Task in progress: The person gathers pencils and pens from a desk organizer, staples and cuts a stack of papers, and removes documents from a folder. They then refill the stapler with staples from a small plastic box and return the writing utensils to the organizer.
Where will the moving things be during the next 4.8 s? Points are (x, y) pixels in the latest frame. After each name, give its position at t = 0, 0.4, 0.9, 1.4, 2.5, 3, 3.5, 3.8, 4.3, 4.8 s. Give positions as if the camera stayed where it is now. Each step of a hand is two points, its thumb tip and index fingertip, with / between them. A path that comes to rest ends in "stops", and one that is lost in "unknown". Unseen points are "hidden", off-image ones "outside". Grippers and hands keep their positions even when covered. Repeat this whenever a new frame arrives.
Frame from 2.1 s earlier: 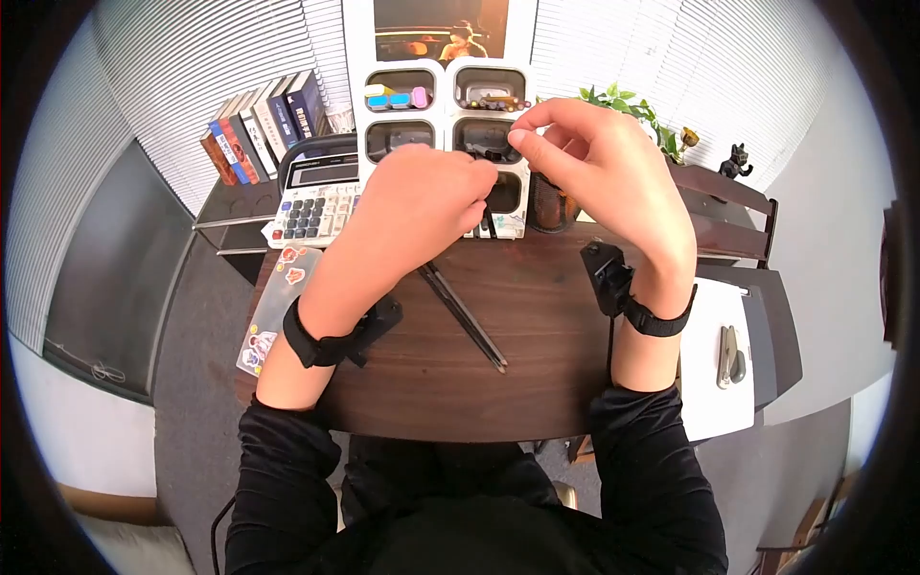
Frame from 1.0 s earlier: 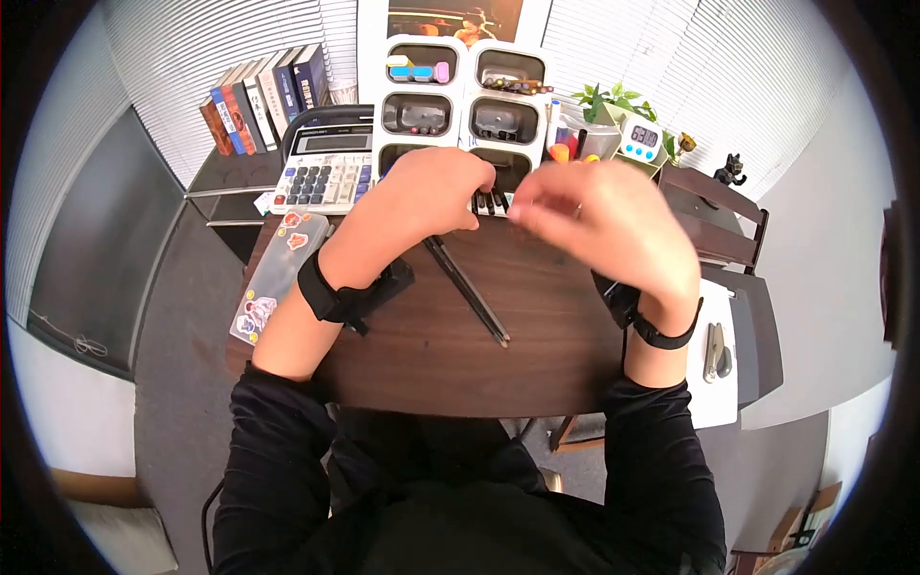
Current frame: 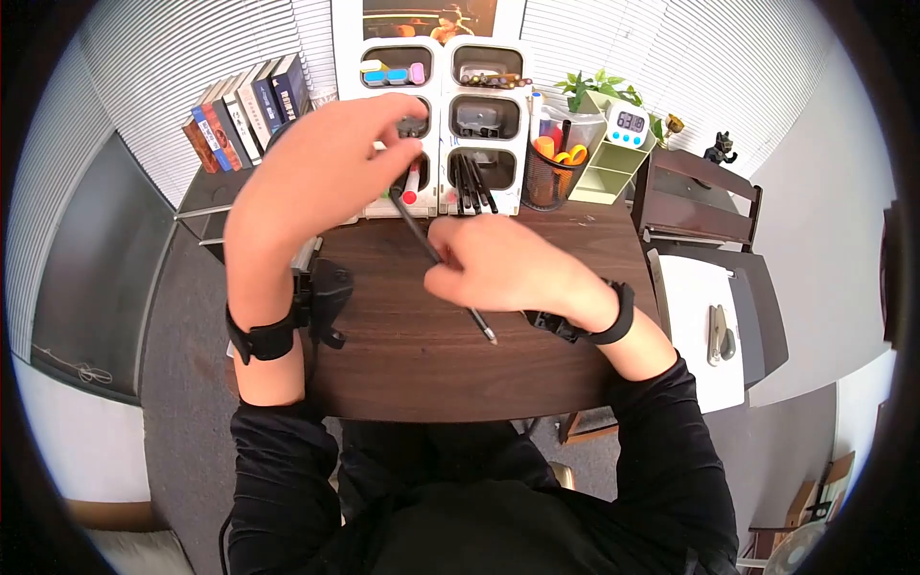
black pencil: (441, 264) (525, 141) (489, 178) hidden hidden hidden hidden hidden hidden hidden
dark gray pencil: (473, 279) (473, 279) (473, 279) (473, 267) (486, 179) (488, 184) hidden hidden hidden hidden
brown pencil with gray cap: hidden hidden hidden hidden hidden hidden (310, 304) (310, 304) (323, 310) (371, 345)
translucent plastic box with stickers: (280, 287) (280, 287) (280, 287) (280, 287) (280, 287) (280, 287) (280, 287) (280, 287) (293, 310) (371, 300)
left hand: (408, 147)/(414, 111) (429, 159)/(434, 122) (445, 172)/(449, 140) (445, 171)/(445, 137) (398, 151)/(402, 112) (405, 155)/(407, 115) (360, 178)/(370, 132) (286, 276)/(280, 236) (288, 347)/(283, 279) (364, 335)/(367, 263)
right hand: (441, 274)/(458, 263) (519, 161)/(518, 152) (509, 168)/(499, 162) (466, 273)/(454, 254) (496, 165)/(491, 158) (507, 162)/(496, 158) (513, 226)/(494, 186) (525, 214)/(498, 175) (484, 271)/(466, 235) (446, 307)/(429, 284)

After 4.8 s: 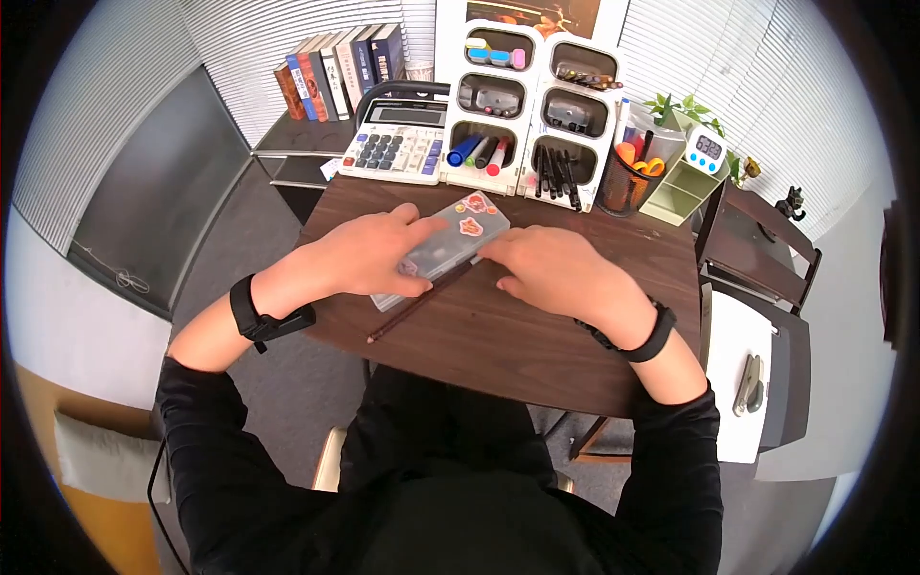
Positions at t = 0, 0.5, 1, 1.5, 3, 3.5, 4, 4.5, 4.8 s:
brown pencil with gray cap: (425, 296) (453, 320) (642, 145) (572, 171) hidden hidden hidden hidden hidden
translucent plastic box with stickers: (438, 250) (442, 245) (445, 244) (445, 243) (476, 261) (462, 261) (449, 269) (441, 262) (436, 259)
pile of small metal clips: hidden hidden hidden hidden hidden hidden (454, 280) (430, 286) (428, 286)
left hand: (420, 286)/(440, 221) (417, 284)/(444, 220) (417, 282)/(446, 219) (416, 283)/(448, 216) (436, 291)/(472, 231) (431, 284)/(475, 230) (427, 275)/(444, 237) (399, 238)/(407, 228) (392, 239)/(398, 215)
right hand: (505, 279)/(494, 253) (512, 288)/(513, 279) (665, 142)/(662, 133) (585, 168)/(575, 163) (494, 292)/(484, 249) (486, 287)/(485, 248) (479, 265)/(476, 237) (477, 294)/(473, 283) (481, 299)/(482, 296)

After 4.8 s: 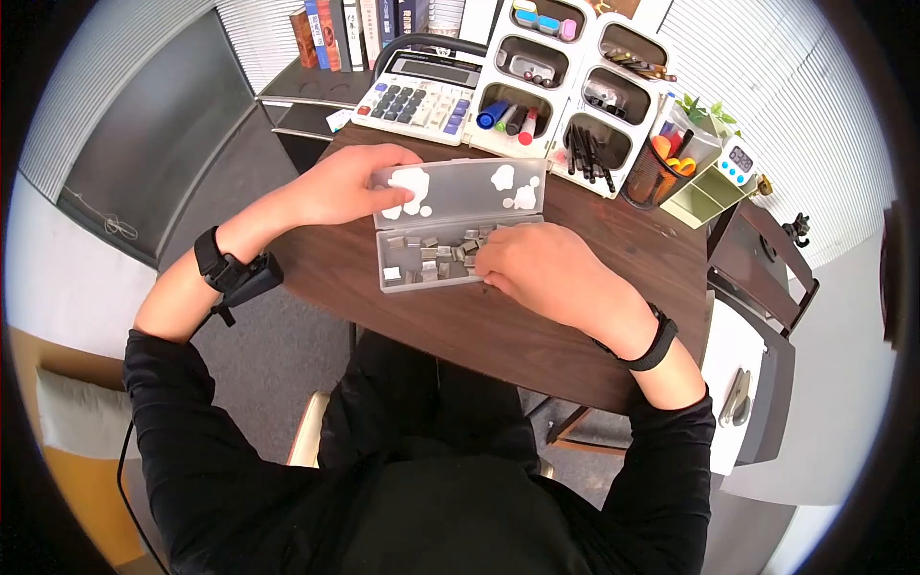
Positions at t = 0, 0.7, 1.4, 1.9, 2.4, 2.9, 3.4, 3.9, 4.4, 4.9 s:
translucent plastic box with stickers: (460, 227) (450, 218) (441, 219) (436, 215) (426, 211) (423, 207) (447, 186) (459, 186) stops
pile of small metal clips: (443, 254) (458, 246) (445, 249) (440, 245) (435, 240) (434, 240) (448, 214) (458, 221) (452, 230) (452, 230)
left hand: (409, 198)/(417, 173) (424, 253)/(445, 241) (393, 211)/(390, 173) (380, 193)/(381, 191) (367, 218)/(385, 190) (359, 211)/(373, 183) (388, 180)/(401, 160) (388, 185)/(421, 163) (376, 196)/(426, 176) (373, 201)/(425, 181)
right hand: (500, 276)/(502, 272) (499, 264)/(495, 262) (512, 260)/(507, 256) (503, 254)/(504, 250) (506, 242)/(501, 236) (503, 243)/(500, 244) (517, 226)/(511, 227) (518, 231)/(519, 228) (518, 228)/(529, 212) (523, 226)/(529, 201)

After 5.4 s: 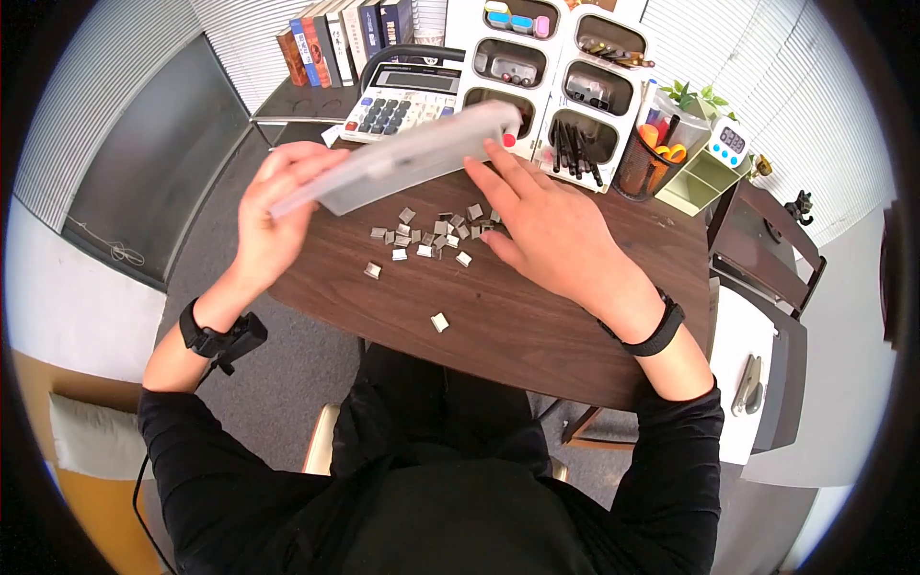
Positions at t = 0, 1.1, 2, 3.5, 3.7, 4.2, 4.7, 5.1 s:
translucent plastic box with stickers: (402, 161) (361, 226) (321, 225) (386, 214) (391, 219) (398, 215) (375, 207) (389, 214)
pile of small metal clips: (437, 236) (460, 233) (461, 236) (485, 238) stops
left hand: (322, 192)/(346, 162) (327, 276)/(323, 237) (288, 280)/(286, 247) (334, 239)/(338, 199) (337, 244)/(340, 202) (338, 220)/(349, 186) (311, 205)/(320, 183) (326, 220)/(332, 194)
right hand: (497, 225)/(490, 174) (496, 287)/(485, 277) (495, 276)/(488, 268) (513, 261)/(509, 259) (518, 247)/(514, 246) (529, 234)/(522, 235) (543, 224)/(530, 213) (538, 221)/(535, 209)

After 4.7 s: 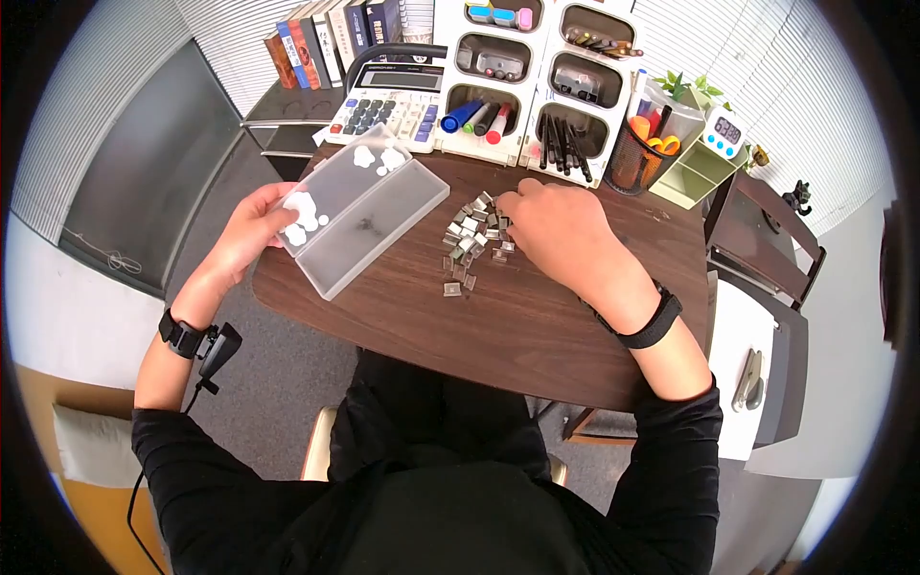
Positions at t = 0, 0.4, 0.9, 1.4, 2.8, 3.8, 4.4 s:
translucent plastic box with stickers: (359, 210) (374, 217) (384, 233) stops
left hand: (295, 211)/(304, 188) (310, 225)/(316, 198) (324, 126)/(315, 138) (378, 96)/(368, 101) (457, 188)/(473, 178) (418, 222)/(429, 213) (461, 245)/(468, 236)
right hand: (531, 222)/(518, 211) (526, 219)/(523, 207) (523, 210)/(519, 206) (520, 210)/(520, 205) (526, 200)/(522, 192) (516, 213)/(511, 207) (512, 213)/(507, 211)

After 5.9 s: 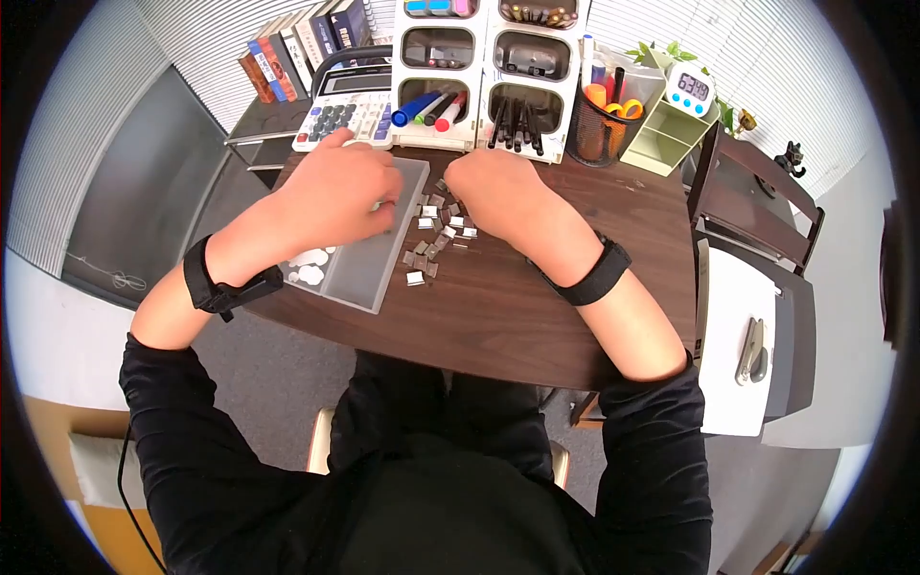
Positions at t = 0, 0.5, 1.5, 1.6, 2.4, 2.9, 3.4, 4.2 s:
left hand: (381, 210)/(384, 203) (373, 208)/(379, 198) (410, 236)/(415, 232) (408, 237)/(412, 231) (389, 238)/(399, 231) (399, 243)/(403, 237) (393, 257)/(401, 245) (401, 255)/(406, 243)
right hand: (472, 192)/(467, 194) (431, 202)/(419, 198) (457, 201)/(455, 198) stops

